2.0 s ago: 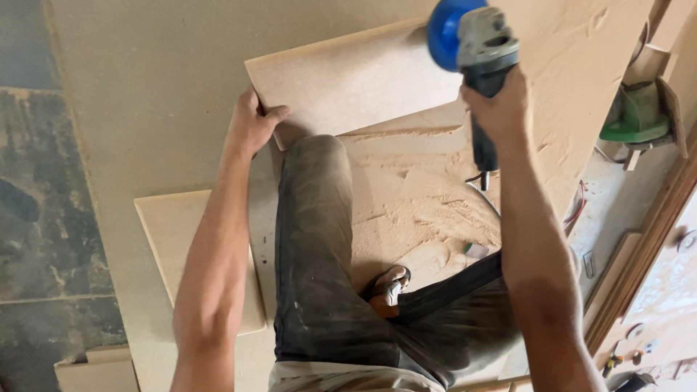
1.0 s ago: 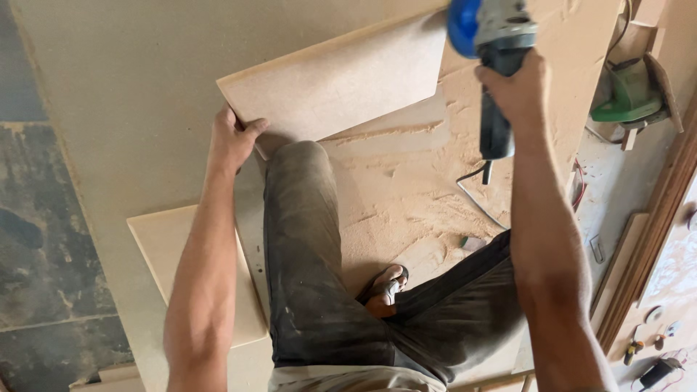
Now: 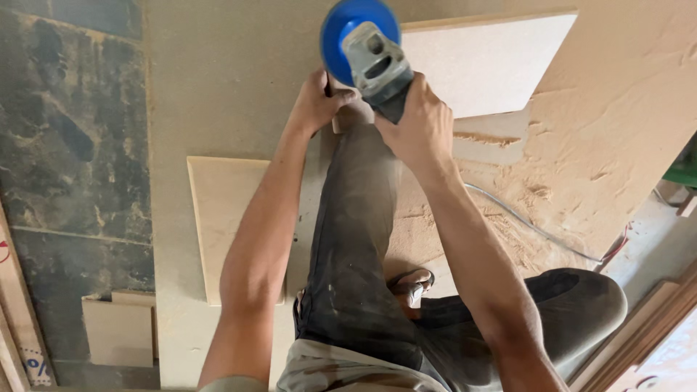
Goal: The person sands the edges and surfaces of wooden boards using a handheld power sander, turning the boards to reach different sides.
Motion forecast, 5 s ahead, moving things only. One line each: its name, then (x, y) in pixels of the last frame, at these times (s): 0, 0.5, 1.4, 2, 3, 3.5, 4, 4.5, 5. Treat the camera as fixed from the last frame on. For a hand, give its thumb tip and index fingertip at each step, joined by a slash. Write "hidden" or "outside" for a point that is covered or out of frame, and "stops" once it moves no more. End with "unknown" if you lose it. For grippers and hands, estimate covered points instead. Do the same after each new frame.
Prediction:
pale rectangular wooden board: (449, 68) (433, 70) (440, 69) (431, 70) (423, 74) (432, 70) (442, 81) (456, 77) (434, 77)
handheld power sander with blue disc: (384, 85) (530, 83) (403, 86) (454, 79) (506, 86) (634, 92) (509, 117) (387, 115) (613, 104)
left hand: (350, 96)/(343, 72) (353, 97)/(343, 73) (345, 97)/(340, 74) (349, 97)/(339, 75) (347, 100)/(337, 82) (349, 101)/(340, 84) stops
right hand: (379, 114)/(410, 84) (503, 102)/(542, 79) (400, 113)/(429, 81) (448, 107)/(480, 78) (493, 105)/(529, 81) (602, 95)/(630, 87) (479, 133)/(522, 107) (388, 145)/(421, 113) (580, 114)/(622, 91)

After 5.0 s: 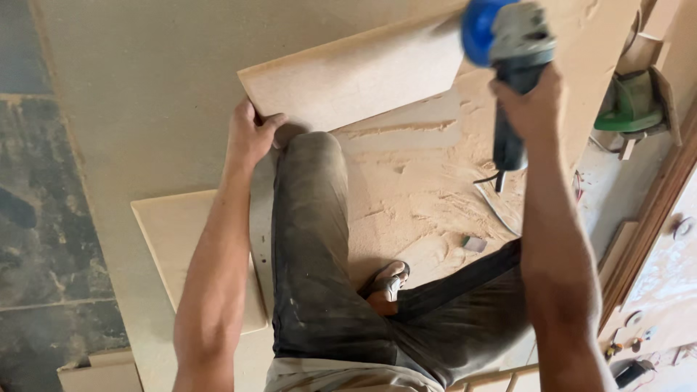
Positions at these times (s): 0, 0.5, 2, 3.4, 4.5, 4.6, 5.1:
pale rectangular wooden board: (355, 76) (364, 75) (363, 79) (361, 86) (367, 88) (371, 83) (386, 72)
handheld power sander with blue disc: (518, 71) (438, 92) (479, 90) (421, 125) (588, 80) (613, 83) (489, 151)
left hand: (283, 116)/(270, 102) (286, 116)/(271, 104) (282, 116)/(269, 104) (277, 126)/(270, 119) (282, 127)/(271, 122) (285, 127)/(273, 120) (298, 114)/(286, 99)
right hand: (492, 86)/(523, 57) (418, 114)/(449, 84) (448, 108)/(496, 71) (422, 158)/(455, 123) (560, 98)/(586, 74) (586, 93)/(609, 79) (514, 140)/(488, 132)

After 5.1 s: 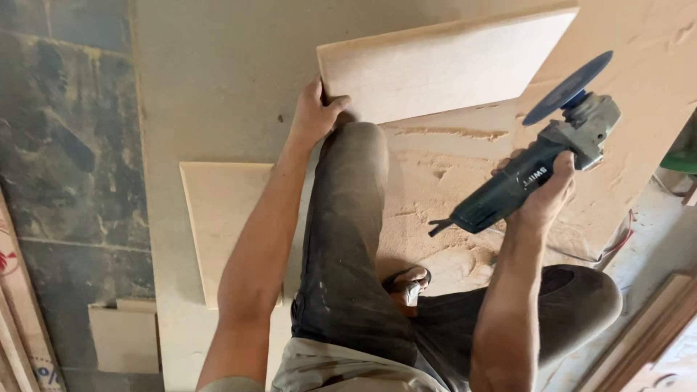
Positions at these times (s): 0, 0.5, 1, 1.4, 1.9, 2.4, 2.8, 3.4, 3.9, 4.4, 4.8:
pale rectangular wooden board: (441, 69) (422, 54) (423, 57) (431, 59) (419, 65) (431, 59) (416, 65) (441, 63) (440, 66) (438, 73) (455, 69)
handheld power sander with blue disc: (539, 161) (441, 94) (435, 83) (367, 84) (558, 63) (384, 88) (499, 78) (454, 108) (458, 103) (517, 101) (393, 107)
left hand: (345, 99)/(335, 82) (339, 91)/(326, 63) (343, 90)/(329, 64) (344, 92)/(336, 72) (343, 92)/(329, 63) (343, 92)/(334, 71) (342, 91)/(330, 65) (349, 96)/(337, 71) (346, 98)/(336, 79) (347, 101)/(338, 80) (345, 103)/(341, 86)
right hand: (569, 152)/(541, 141) (418, 110)/(444, 83) (411, 96)/(431, 83) (368, 112)/(394, 81) (527, 90)/(562, 58) (380, 113)/(410, 75) (471, 98)/(506, 71) (432, 133)/(473, 93) (441, 137)/(482, 94) (483, 124)/(522, 89) (392, 141)/(422, 108)

